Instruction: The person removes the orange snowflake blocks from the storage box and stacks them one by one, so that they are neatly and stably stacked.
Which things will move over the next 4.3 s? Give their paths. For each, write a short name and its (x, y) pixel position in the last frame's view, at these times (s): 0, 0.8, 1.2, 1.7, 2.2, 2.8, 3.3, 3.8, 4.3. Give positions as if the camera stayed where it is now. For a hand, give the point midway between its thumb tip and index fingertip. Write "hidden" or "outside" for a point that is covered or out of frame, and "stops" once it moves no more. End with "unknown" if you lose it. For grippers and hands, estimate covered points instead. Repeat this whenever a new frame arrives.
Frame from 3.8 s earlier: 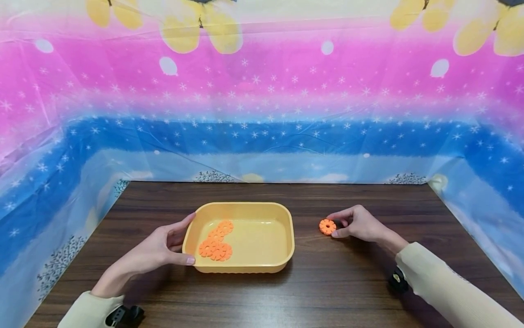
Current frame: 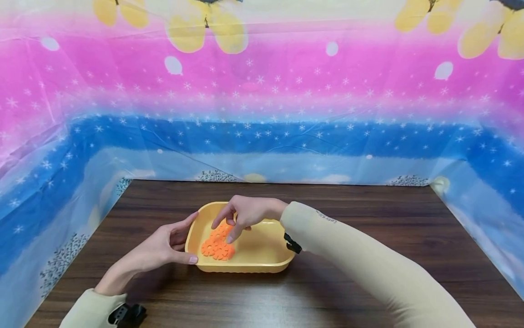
orange snowflake block: (210, 247) (210, 247) (210, 247) (211, 246) (214, 243) (215, 233) (224, 232) (243, 228) (264, 224)
right hand: (218, 231) (209, 239) (209, 242) (210, 242) (213, 240) (213, 230) (223, 228) (241, 225) (260, 221)

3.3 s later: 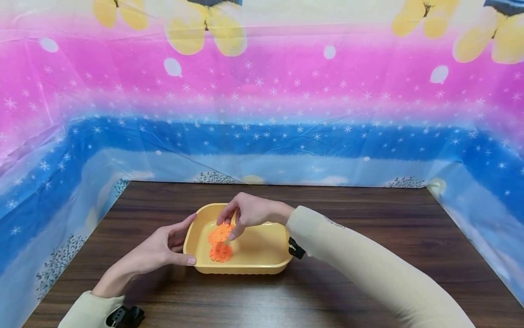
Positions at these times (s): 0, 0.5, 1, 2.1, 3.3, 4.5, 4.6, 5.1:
orange snowflake block: (223, 233) (242, 229) (262, 225) (306, 217) (330, 226) stops
right hand: (221, 229) (240, 226) (259, 222) (300, 216) (324, 223) stops

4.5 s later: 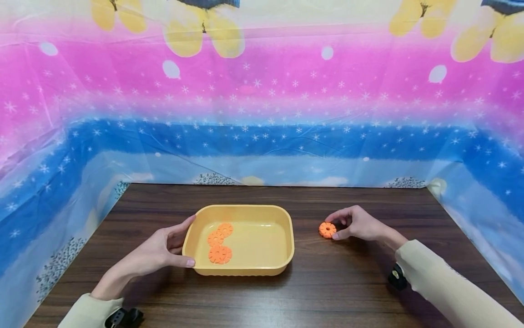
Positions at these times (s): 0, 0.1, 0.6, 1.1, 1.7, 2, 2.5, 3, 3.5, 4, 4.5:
right hand: (321, 225) (322, 225) (322, 226) (321, 226) (322, 225) (323, 225) (321, 226) (322, 219) (302, 207) (261, 209) (228, 220)

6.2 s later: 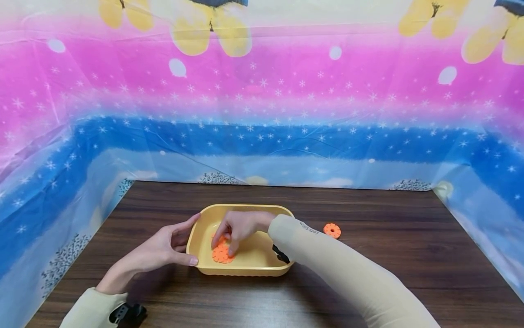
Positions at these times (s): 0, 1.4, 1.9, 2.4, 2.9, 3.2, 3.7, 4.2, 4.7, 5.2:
orange snowflake block: (222, 253) (223, 247) (224, 248) (222, 247) (219, 240) (223, 231) (247, 220) (282, 217) (308, 220) (326, 224)
right hand: (219, 247) (221, 244) (223, 243) (220, 243) (216, 235) (221, 228) (244, 217) (275, 215) (301, 217) (319, 222)

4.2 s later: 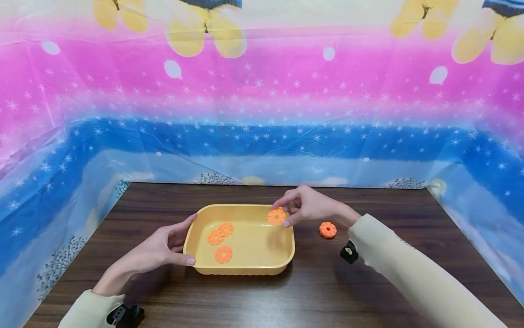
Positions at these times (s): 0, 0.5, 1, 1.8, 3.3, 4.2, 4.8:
orange snowflake block: (278, 216) (304, 219) (322, 223) (329, 227) stops
right hand: (271, 215) (297, 216) (315, 221) (323, 224) (322, 226) (318, 218) (281, 215)

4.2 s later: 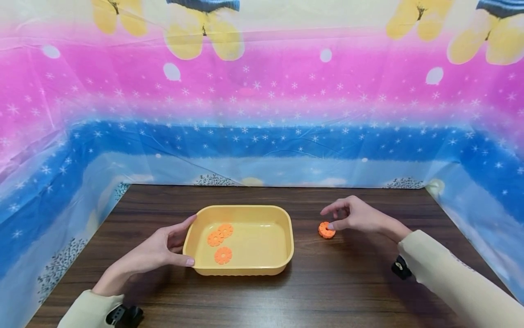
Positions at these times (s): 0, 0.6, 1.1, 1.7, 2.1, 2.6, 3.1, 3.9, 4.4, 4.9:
right hand: (317, 218) (280, 215) (244, 225) (227, 232) (223, 232) (217, 242) (219, 248) stops

